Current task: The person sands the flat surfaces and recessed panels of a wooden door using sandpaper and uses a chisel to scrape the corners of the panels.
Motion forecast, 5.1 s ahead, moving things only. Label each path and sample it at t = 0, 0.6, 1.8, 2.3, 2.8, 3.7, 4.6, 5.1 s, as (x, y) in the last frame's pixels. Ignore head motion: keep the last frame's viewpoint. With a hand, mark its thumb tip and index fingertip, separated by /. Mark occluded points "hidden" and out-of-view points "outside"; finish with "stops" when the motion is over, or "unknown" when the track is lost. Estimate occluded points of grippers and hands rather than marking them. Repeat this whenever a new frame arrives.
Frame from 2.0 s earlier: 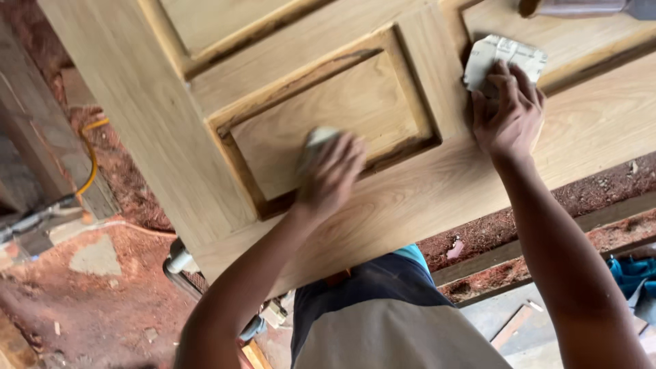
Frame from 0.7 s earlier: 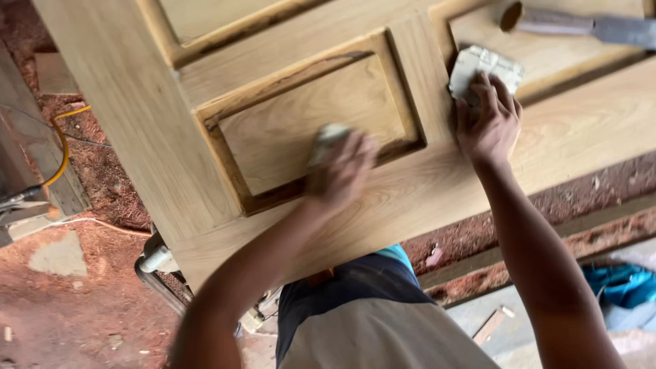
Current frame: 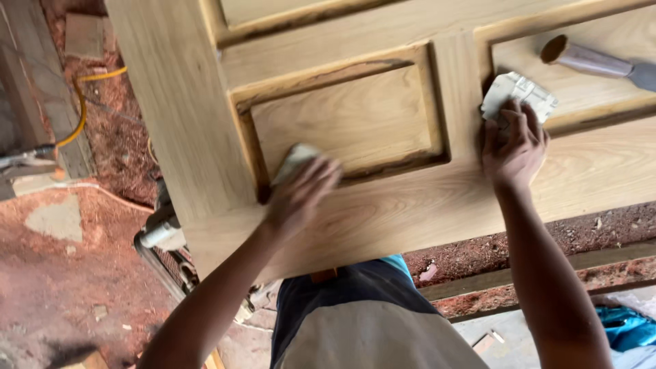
folded sandpaper piece with dark grit and pale backing: (295, 166) (265, 185) (348, 143) (292, 137) (297, 135) (339, 143) (284, 163) (276, 136)
left hand: (327, 185)/(339, 170) (252, 198)/(261, 185) (197, 124)/(173, 118) (193, 129)/(166, 120) (196, 131)/(167, 121) (203, 128)/(168, 120) stops
right hand: (492, 120)/(500, 114) (489, 122)/(491, 116) (333, 176)/(315, 153) (283, 161)/(258, 152) (301, 155)/(274, 156) (334, 170)/(314, 163) (278, 189)/(260, 184) (274, 159)/(251, 158)

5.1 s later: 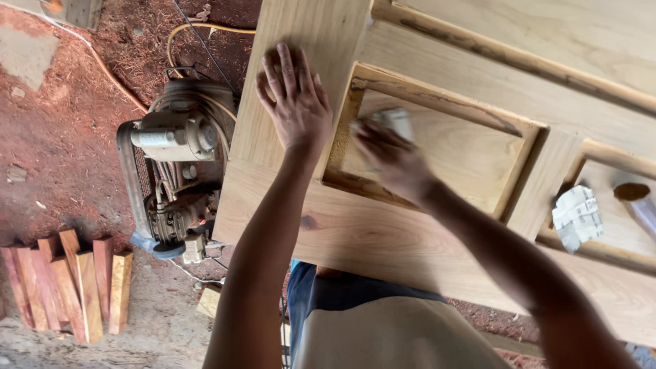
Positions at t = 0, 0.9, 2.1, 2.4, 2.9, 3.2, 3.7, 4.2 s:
folded sandpaper piece with dark grit and pale backing: (390, 129) (444, 138) (438, 127) (398, 112) (445, 144) (398, 124) (449, 159) (441, 138)
left hand: (316, 77)/(296, 48) (317, 78)/(299, 49) (329, 81)/(320, 51) stops
right hand: (371, 147)/(354, 136) (433, 156)/(410, 146) (413, 153)/(402, 139) (373, 132)/(360, 121) (420, 165)/(410, 151) (374, 147)/(361, 133) (432, 180)/(415, 170) (408, 159)/(401, 139)

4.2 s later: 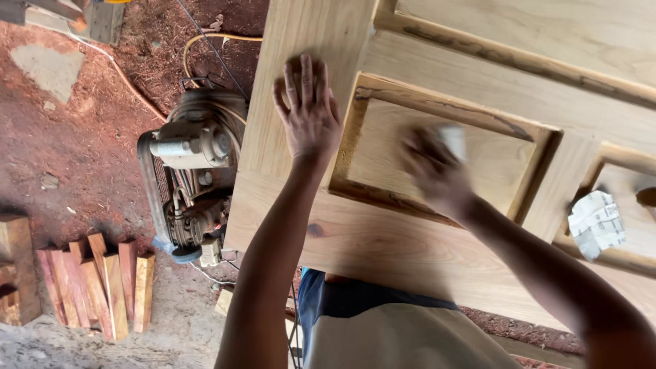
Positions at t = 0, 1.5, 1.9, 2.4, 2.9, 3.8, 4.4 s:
folded sandpaper piece with dark grit and pale backing: (445, 146) (454, 170) (456, 175) (413, 154) (377, 150) (396, 172) (509, 214)
left hand: (330, 93)/(321, 61) (334, 95)/(322, 66) (333, 96)/(323, 66) (333, 93)/(320, 61) (329, 92)/(319, 62) (329, 94)/(321, 66) (329, 89)/(330, 72)
right hand: (412, 167)/(404, 148) (433, 188)/(419, 181) (425, 192)/(420, 183) (388, 178)/(373, 161) (349, 167)/(337, 152) (378, 201)/(362, 188) (482, 225)/(480, 209)

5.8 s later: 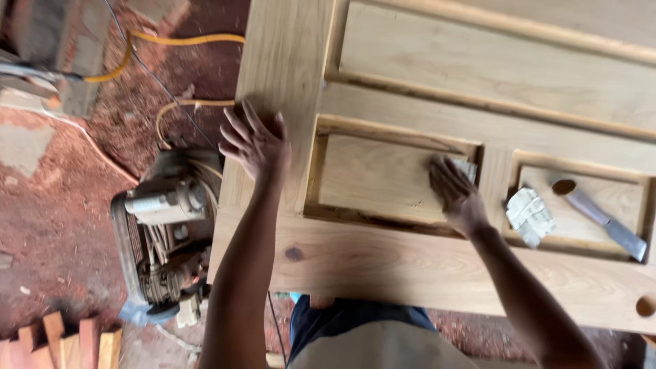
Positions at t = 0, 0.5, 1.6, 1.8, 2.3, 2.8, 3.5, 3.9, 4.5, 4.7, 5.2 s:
folded sandpaper piece with dark grit and pale backing: (458, 172) (454, 161) (345, 139) (429, 161) (435, 176) (398, 195) (403, 162) (416, 160) (358, 139) (412, 155) (371, 145)
left hand: (278, 117)/(245, 104) (278, 116)/(244, 100) (275, 117)/(241, 101) (277, 118)/(242, 102) (276, 116)/(245, 101) (364, 180)/(375, 184) (244, 127)/(226, 126) (243, 128)/(228, 129) stops
right hand: (433, 183)/(427, 172) (431, 175)/(427, 163) (332, 153)/(314, 141) (422, 174)/(407, 163) (428, 188)/(424, 185) (432, 185)/(424, 163) (389, 164)/(370, 151) (400, 169)/(386, 162) (347, 149)/(334, 144) (390, 161)/(380, 158) (350, 149)/(340, 147)

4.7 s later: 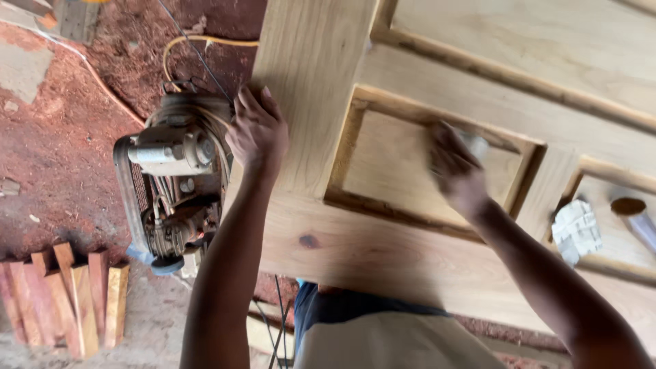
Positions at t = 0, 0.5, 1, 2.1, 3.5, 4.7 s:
folded sandpaper piece with dark grit and pale backing: (466, 149) (417, 129) (386, 120) (448, 147) (379, 132) (392, 114)
right hand: (437, 152)/(426, 146) (391, 131)/(378, 126) (365, 126)/(349, 121) (424, 156)/(403, 138) (362, 143)/(342, 135) (367, 131)/(358, 121)

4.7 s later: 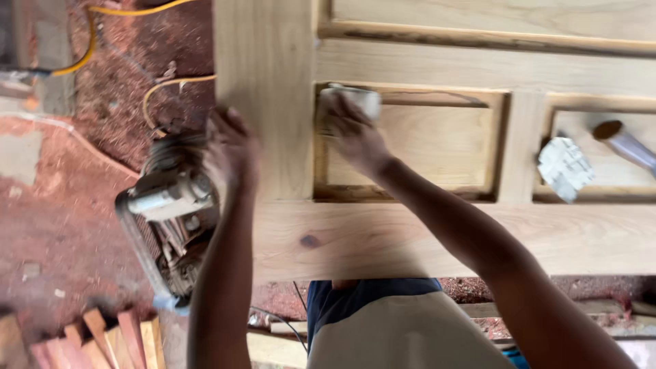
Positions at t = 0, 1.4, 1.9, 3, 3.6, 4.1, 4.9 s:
folded sandpaper piece with dark grit and pale backing: (354, 106) (386, 149) (438, 145) (390, 168) (473, 113) (464, 119) (385, 119)
left hand: (233, 111)/(215, 112) (375, 166)/(403, 158) (441, 163)/(460, 161) (387, 193)/(402, 177) (481, 138)/(489, 118) (474, 148)/(477, 122) (392, 134)/(400, 114)
right hand: (335, 127)/(324, 120) (543, 209)/(564, 208) (541, 211)/(563, 211) (545, 210)/(560, 211) (546, 212)/(563, 212) (562, 215)/(571, 213) (567, 213)/(574, 213)

